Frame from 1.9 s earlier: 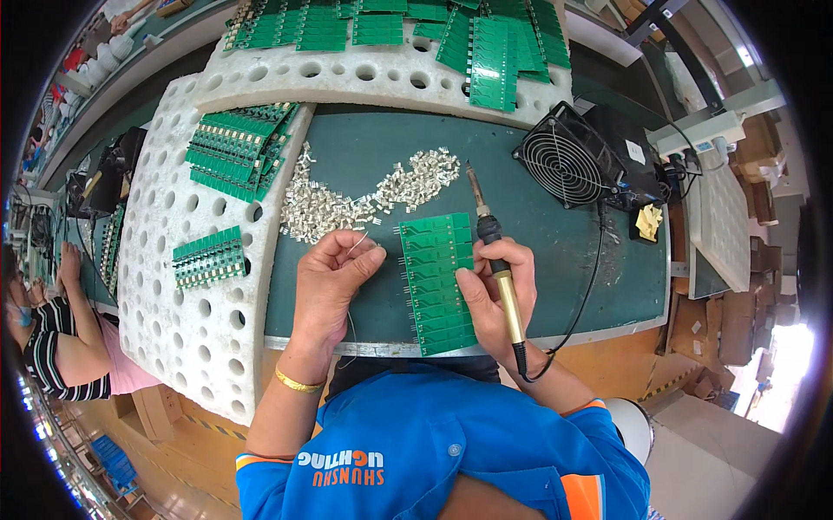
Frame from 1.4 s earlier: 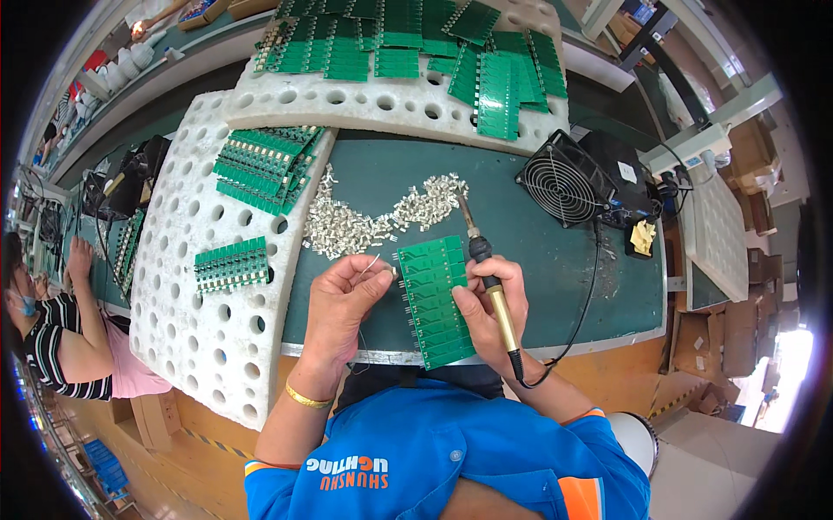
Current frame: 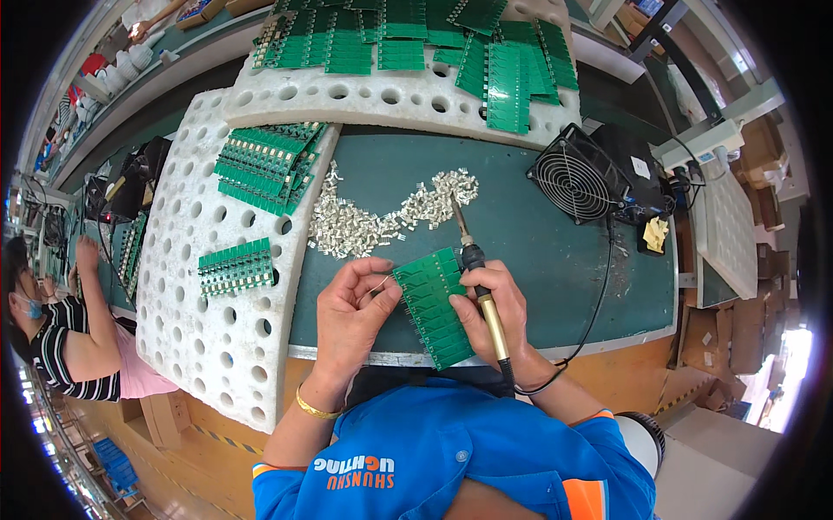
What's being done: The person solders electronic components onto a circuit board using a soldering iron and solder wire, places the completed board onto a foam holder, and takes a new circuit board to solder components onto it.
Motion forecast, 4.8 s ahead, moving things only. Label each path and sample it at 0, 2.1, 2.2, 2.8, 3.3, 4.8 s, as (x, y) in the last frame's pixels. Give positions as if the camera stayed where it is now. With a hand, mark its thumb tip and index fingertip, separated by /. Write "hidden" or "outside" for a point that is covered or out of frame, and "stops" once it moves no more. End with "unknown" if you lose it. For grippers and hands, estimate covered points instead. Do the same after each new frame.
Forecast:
soldering iron with gold handle: (480, 286) (491, 320) (490, 323) (486, 320) (484, 319) hidden
left hand: (399, 291)/(388, 267) (392, 289)/(389, 295) stops
right hand: (454, 295)/(465, 277) (483, 332)/(481, 311) (480, 332)/(479, 315) (468, 326)/(467, 313) (468, 325)/(467, 311) unknown

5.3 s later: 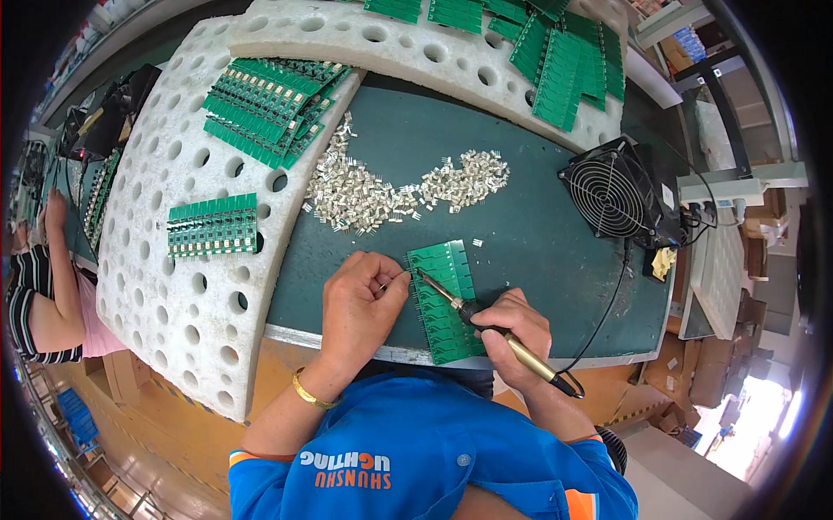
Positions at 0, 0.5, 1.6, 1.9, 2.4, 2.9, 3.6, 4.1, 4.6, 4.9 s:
soldering iron with gold handle: (493, 326) (491, 331) (497, 336) (492, 312) (478, 299) (518, 297) (503, 304) (496, 298) (506, 292) (514, 284)
thin solder wire: (387, 285) (387, 285) (368, 284) (370, 276) (370, 267) (361, 275) (343, 296) (339, 290) (340, 280) (338, 288)
green circuit board panel: (446, 300) (446, 300) (446, 300) (445, 301) (435, 302) (441, 299) (422, 308) (417, 302) (420, 296) (424, 282)
left hand: (403, 278)/(396, 281) (404, 278)/(396, 281) (392, 275)/(384, 279) (383, 268)/(380, 272) (386, 265)/(386, 256) (388, 265)/(395, 259) (372, 292)/(380, 280) (371, 281)/(375, 269) (363, 273)/(376, 262) (359, 285)/(373, 276)
right hand: (477, 334)/(477, 318) (476, 338)/(478, 323) (484, 339)/(485, 323) (466, 333)/(476, 312) (453, 310)/(466, 292) (468, 305)/(503, 291) (448, 311)/(494, 293) (441, 307)/(484, 283) (449, 304)/(493, 281) (453, 294)/(503, 270)

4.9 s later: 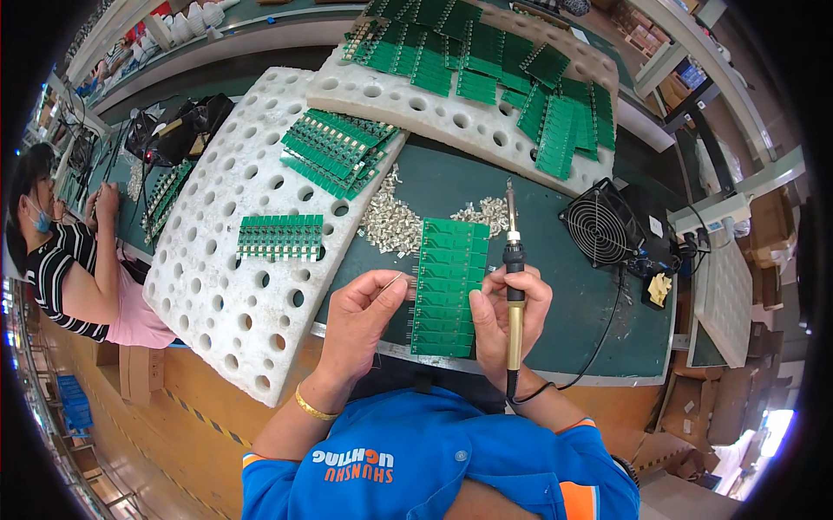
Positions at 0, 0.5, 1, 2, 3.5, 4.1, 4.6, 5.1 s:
soldering iron with gold handle: (515, 286) (516, 277) (518, 269) (516, 270) (493, 362) (492, 362) (500, 362) (510, 351)
thin solder wire: (384, 287) (385, 308) (391, 316) (396, 315) (378, 319) stops
green circuit board panel: (449, 287) (450, 276) (455, 267) (457, 269) (444, 267) stops
left hand: (401, 285)/(411, 281) (401, 302)/(409, 301) (408, 312)/(416, 308) (413, 316)/(420, 308) (405, 331)/(400, 297) stops
right hand: (470, 295)/(507, 274) (472, 282)/(507, 261) (477, 270)/(507, 251) (478, 267)/(505, 251) (496, 374)/(487, 358) (492, 376)/(483, 359) (501, 375)/(492, 359) (516, 367)/(508, 348)

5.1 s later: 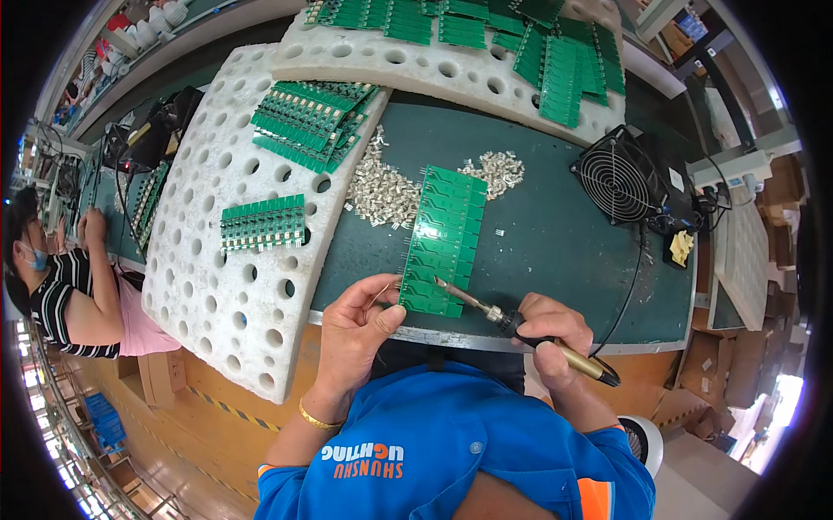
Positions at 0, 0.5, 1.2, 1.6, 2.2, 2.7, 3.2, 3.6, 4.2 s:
soldering iron with gold handle: (525, 331) (514, 269) (553, 274) (570, 286) (561, 293) (555, 286) (545, 289) (567, 288) (490, 285)
thin solder wire: (376, 296) (401, 295) (396, 291) (393, 289) (383, 204) (440, 135) (384, 102) (216, 284) (236, 300)
green circuit board panel: (442, 242) (473, 232) (464, 230) (459, 228) (466, 142) (510, 2) outside hidden hidden
left hand: (404, 310)/(397, 274) (431, 312)/(423, 272) (422, 309)/(412, 271) (418, 301)/(408, 267) (411, 203)/(404, 178) (482, 26)/(461, 15) outside (182, 189)/(200, 188) (225, 235)/(228, 239)
right hand: (532, 349)/(521, 328) (452, 295)/(504, 260) (518, 284)/(543, 273) (542, 289)/(564, 287) (535, 293)/(557, 297) (533, 287)/(555, 291) (524, 297)/(537, 297) (541, 295)/(554, 295) (470, 295)/(472, 287)

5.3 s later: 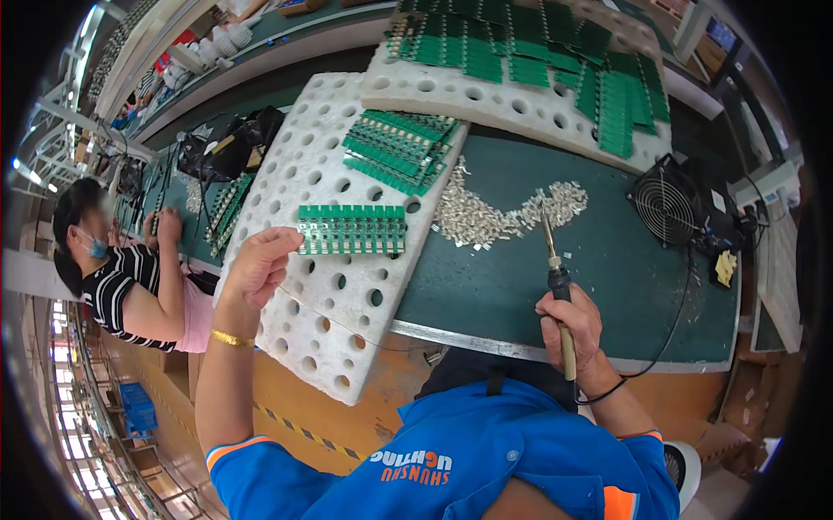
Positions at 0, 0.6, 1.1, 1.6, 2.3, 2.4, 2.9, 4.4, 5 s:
soldering iron with gold handle: (562, 299) (624, 322) (614, 324) (586, 319) (581, 318) (581, 320) (575, 333) (594, 306) (580, 296)
thin solder wire: (299, 302) (492, 319) (523, 353) (523, 338) (522, 332) (522, 333) (517, 346) (486, 262) (487, 261)
green circuit board panel: (351, 230) (546, 277) (548, 292) (541, 290) stops
left hand: (298, 239)/(297, 240) (497, 305)/(506, 298) (522, 341)/(534, 337) (523, 352)/(533, 343) (523, 349)/(533, 341) (524, 349)/(533, 341) (519, 354)/(517, 347) (479, 269)/(474, 275) (483, 267)/(478, 273)
right hand: (539, 313)/(548, 301) (599, 334)/(614, 323) (587, 335)/(603, 326) (562, 328)/(577, 319) (560, 328)/(570, 315) (561, 327)/(571, 316) (546, 348)/(565, 336) (577, 310)/(584, 292) (566, 290)/(569, 279)

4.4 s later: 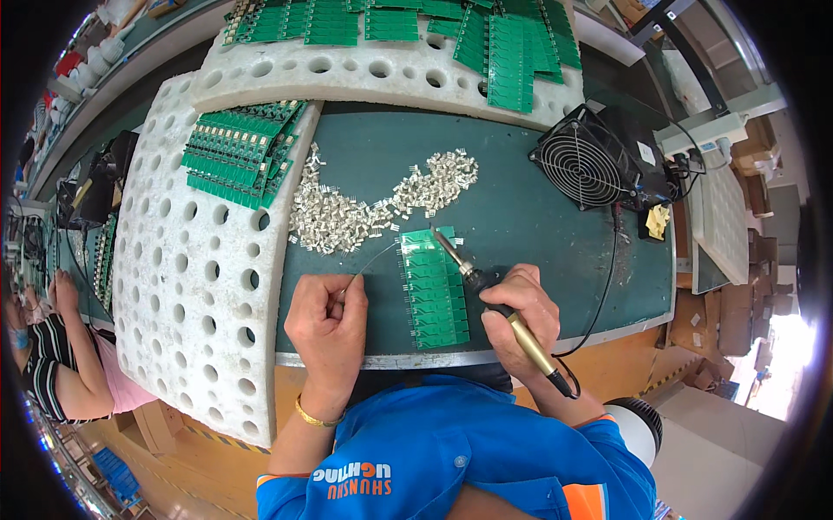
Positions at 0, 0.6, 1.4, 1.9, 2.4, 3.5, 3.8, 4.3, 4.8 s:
soldering iron with gold handle: (501, 308) (481, 295) (476, 294) (476, 294) (475, 295) (462, 310) (462, 310) (462, 309) (471, 316)
right hand: (479, 317)/(486, 292) (463, 292)/(465, 276) (457, 290)/(460, 276) (455, 289)/(459, 279) (456, 291)/(459, 277) (439, 318)/(451, 294) (441, 322)/(451, 297) (441, 321)/(452, 296) (453, 326)/(463, 302)

